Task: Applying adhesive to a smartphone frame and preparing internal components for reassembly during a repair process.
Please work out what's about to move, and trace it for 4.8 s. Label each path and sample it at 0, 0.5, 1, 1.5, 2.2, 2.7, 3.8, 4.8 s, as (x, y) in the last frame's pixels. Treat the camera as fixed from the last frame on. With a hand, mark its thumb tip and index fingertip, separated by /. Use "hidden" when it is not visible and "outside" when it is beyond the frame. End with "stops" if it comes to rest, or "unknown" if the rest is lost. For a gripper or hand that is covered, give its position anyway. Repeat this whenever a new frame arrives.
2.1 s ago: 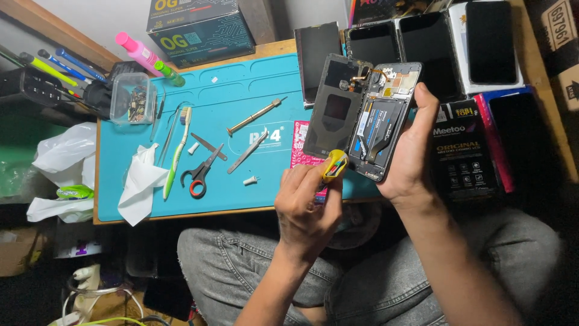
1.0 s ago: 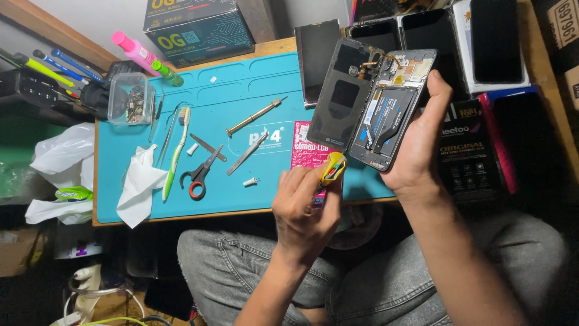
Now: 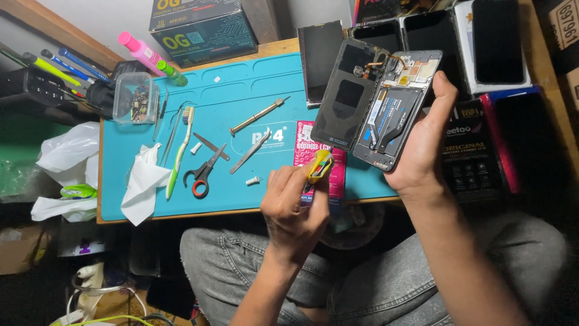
opened smartphone with attached screen panel: (376, 103) (379, 103) (377, 103) (375, 104) (377, 105) (376, 105) (370, 108) (324, 149)
yellow adhesive tube: (318, 167) (312, 164) (302, 161) (297, 162) (329, 171) (322, 170) (264, 156) (266, 84)
left hand: (324, 172)/(320, 162) (316, 168)/(314, 161) (307, 164)/(304, 159) (304, 162)/(300, 158) (331, 176)/(328, 165) (326, 175)/(323, 164) (287, 155)/(284, 156) (288, 96)/(282, 88)
right hand: (448, 52)/(403, 50) (452, 51)/(403, 53) (452, 53)/(407, 55) (448, 54)/(408, 54) (448, 53)/(403, 53) (448, 52)/(402, 54) (444, 58)/(395, 55) (361, 86)/(328, 127)

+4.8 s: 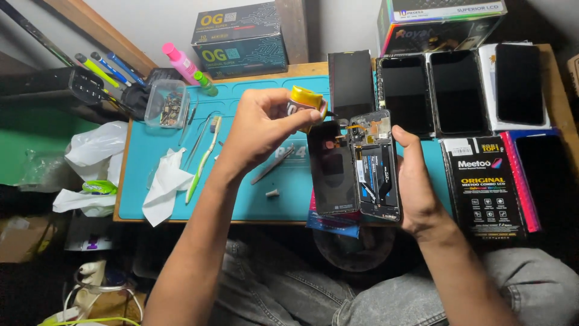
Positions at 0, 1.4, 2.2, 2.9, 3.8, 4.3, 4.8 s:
yellow adhesive tube: (305, 103) (316, 110) (315, 111) (311, 110) (302, 111) (297, 111) (289, 111)
left hand: (324, 116)/(318, 108) (327, 123)/(325, 115) (327, 122)/(324, 116) (323, 121)/(320, 116) (313, 121)/(311, 115) (308, 121)/(305, 115) (301, 122)/(300, 114)
right hand: (394, 113)/(358, 147) (388, 112)/(354, 148) (386, 113)/(351, 150) (387, 134)/(346, 134) (389, 131)/(340, 129) (385, 110)/(345, 141) (387, 108)/(350, 136)

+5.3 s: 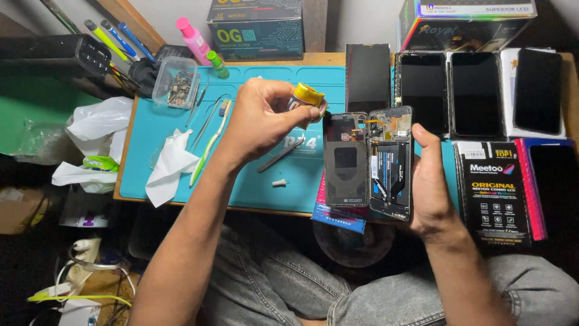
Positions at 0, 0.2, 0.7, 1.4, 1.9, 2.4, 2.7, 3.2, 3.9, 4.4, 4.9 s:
opened smartphone with attached screen panel: (368, 163) (369, 163) (370, 163) (370, 162) (373, 160) (374, 158) (375, 158) (377, 158) (379, 156) (381, 154) (383, 154)
yellow adhesive tube: (307, 101) (304, 101) (300, 103) (298, 110) (302, 115) (302, 120) (303, 124) (305, 131) (308, 138) (310, 143) (311, 147)
left hand: (319, 113)/(317, 105) (316, 113)/(313, 107) (309, 116)/(308, 110) (312, 125)/(308, 121) (313, 130)/(310, 129) (315, 136)/(311, 133) (314, 140)/(312, 136) (315, 146)/(313, 141) (317, 153)/(316, 146) (318, 158)/(317, 152) (319, 162)/(316, 158)
right hand: (418, 130)/(372, 122) (420, 130)/(372, 123) (422, 104)/(375, 128) (423, 106)/(377, 130) (425, 109)/(380, 131) (430, 109)/(387, 132) (430, 107)/(389, 132) (432, 109)/(386, 130) (436, 109)/(389, 127) (440, 109)/(392, 121) (443, 107)/(395, 115)

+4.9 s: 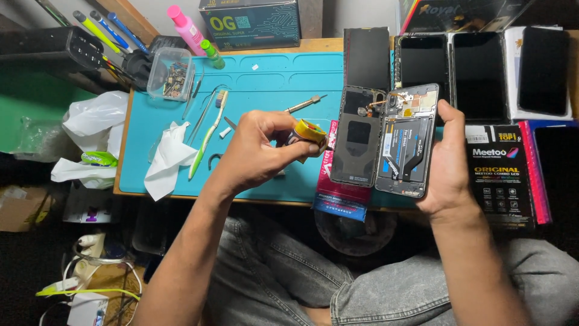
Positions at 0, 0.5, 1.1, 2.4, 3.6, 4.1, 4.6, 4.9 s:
opened smartphone with attached screen panel: (383, 140) (384, 138) (386, 135) (392, 132) (400, 128) (398, 125) (390, 128) (376, 141)
yellow adhesive tube: (308, 135) (308, 139) (308, 142) (305, 143) (341, 169) (348, 176) stops
small white cap: (277, 173) (277, 173) (277, 173) (277, 173) (277, 173) (278, 171) (279, 170) (295, 164)
left hand: (317, 151)/(313, 147) (317, 154)/(315, 147) (313, 158)/(320, 147) (314, 159)/(319, 149) (367, 178)/(330, 158) (333, 156)/(303, 154) (279, 175)/(278, 168) (298, 164)/(299, 153)
right hand: (444, 89)/(395, 99) (446, 90)/(397, 96) (448, 103)/(401, 90) (455, 101)/(406, 89) (475, 99)/(430, 94) (471, 99)/(423, 93) (456, 102)/(412, 85) (440, 109)/(390, 97)

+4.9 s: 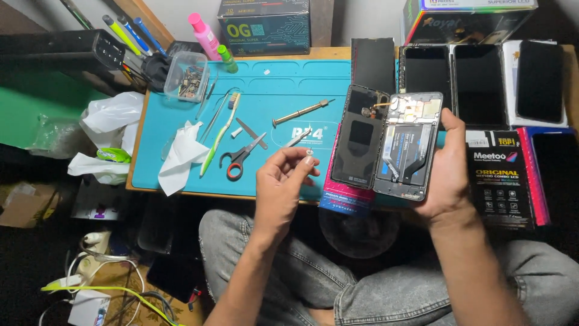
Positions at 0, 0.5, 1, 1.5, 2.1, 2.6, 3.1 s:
opened smartphone with attached screen panel: (385, 143) (396, 130) stops
small white cap: (309, 160) (324, 171) (325, 171) (326, 171) (332, 163) (334, 162) (334, 155)
left hand: (311, 162)/(311, 152) (320, 173)/(323, 170) (320, 172)/(323, 172) (320, 172)/(323, 172) (331, 164)/(323, 188) (337, 163)/(330, 184) (333, 157)/(333, 158)
right hand: (446, 114)/(399, 103) (454, 107)/(415, 90) (452, 108)/(414, 93) (450, 111)/(419, 94) (451, 111)/(415, 95) stops

